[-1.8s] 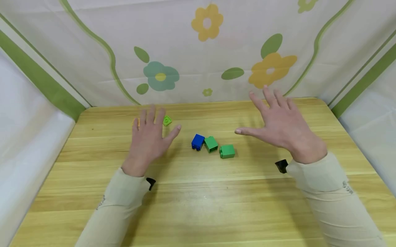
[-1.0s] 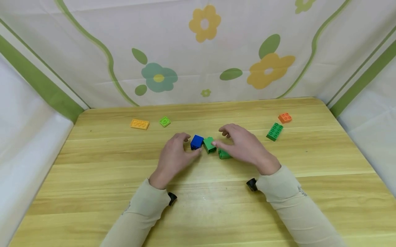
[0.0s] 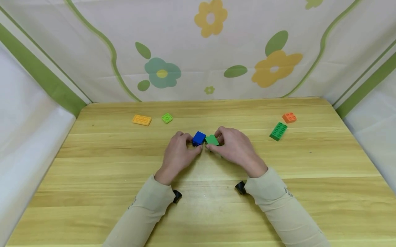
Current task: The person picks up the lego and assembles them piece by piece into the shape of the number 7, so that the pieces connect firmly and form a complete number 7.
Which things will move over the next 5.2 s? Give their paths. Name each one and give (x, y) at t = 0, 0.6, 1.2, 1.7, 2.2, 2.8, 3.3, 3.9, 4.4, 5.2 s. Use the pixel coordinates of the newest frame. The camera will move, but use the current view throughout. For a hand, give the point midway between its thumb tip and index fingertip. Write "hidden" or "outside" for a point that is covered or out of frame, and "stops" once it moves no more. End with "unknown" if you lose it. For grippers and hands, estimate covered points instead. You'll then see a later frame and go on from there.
blue square lego brick: (199, 139) (197, 137) (198, 140) (200, 145) (200, 145) (202, 146) (202, 147) (203, 147) (204, 146) (205, 143)
green square lego brick: (212, 141) (212, 141) (213, 140) (214, 141) (214, 141) (216, 140) (212, 137) (208, 133) stops
right hand: (212, 143) (212, 144) (212, 144) (212, 144) (214, 143) (215, 141) (214, 136) (211, 134) stops

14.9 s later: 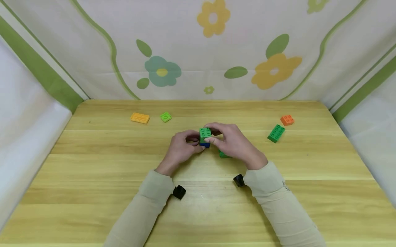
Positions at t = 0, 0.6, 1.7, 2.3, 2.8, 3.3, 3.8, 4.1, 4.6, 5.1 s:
green square lego brick: (223, 154) (223, 154) (227, 151) (227, 140) (218, 127) (212, 129) (208, 129) stops
right hand: (204, 136) (206, 138) (227, 154) (228, 143) (219, 129) (213, 130) (209, 129) stops

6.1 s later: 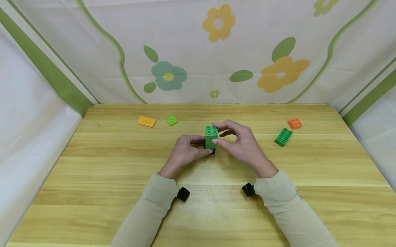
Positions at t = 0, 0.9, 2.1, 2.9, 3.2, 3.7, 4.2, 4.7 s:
left hand: (211, 146) (211, 146) (212, 147) (211, 147) (211, 147) (202, 145) (159, 121) (146, 122)

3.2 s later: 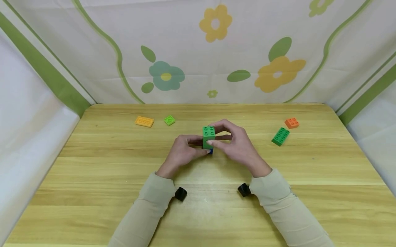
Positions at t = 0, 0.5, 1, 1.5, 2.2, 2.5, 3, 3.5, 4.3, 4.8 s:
yellow flat rectangular lego plate: (145, 121) (145, 121) (145, 121) (147, 122) (152, 125) (158, 123) (174, 123) (184, 119) (196, 124) (202, 129)
left hand: (209, 147) (200, 145) (157, 121) (144, 122) (150, 126) (156, 124) (173, 124) (182, 122) (191, 124) (197, 129)

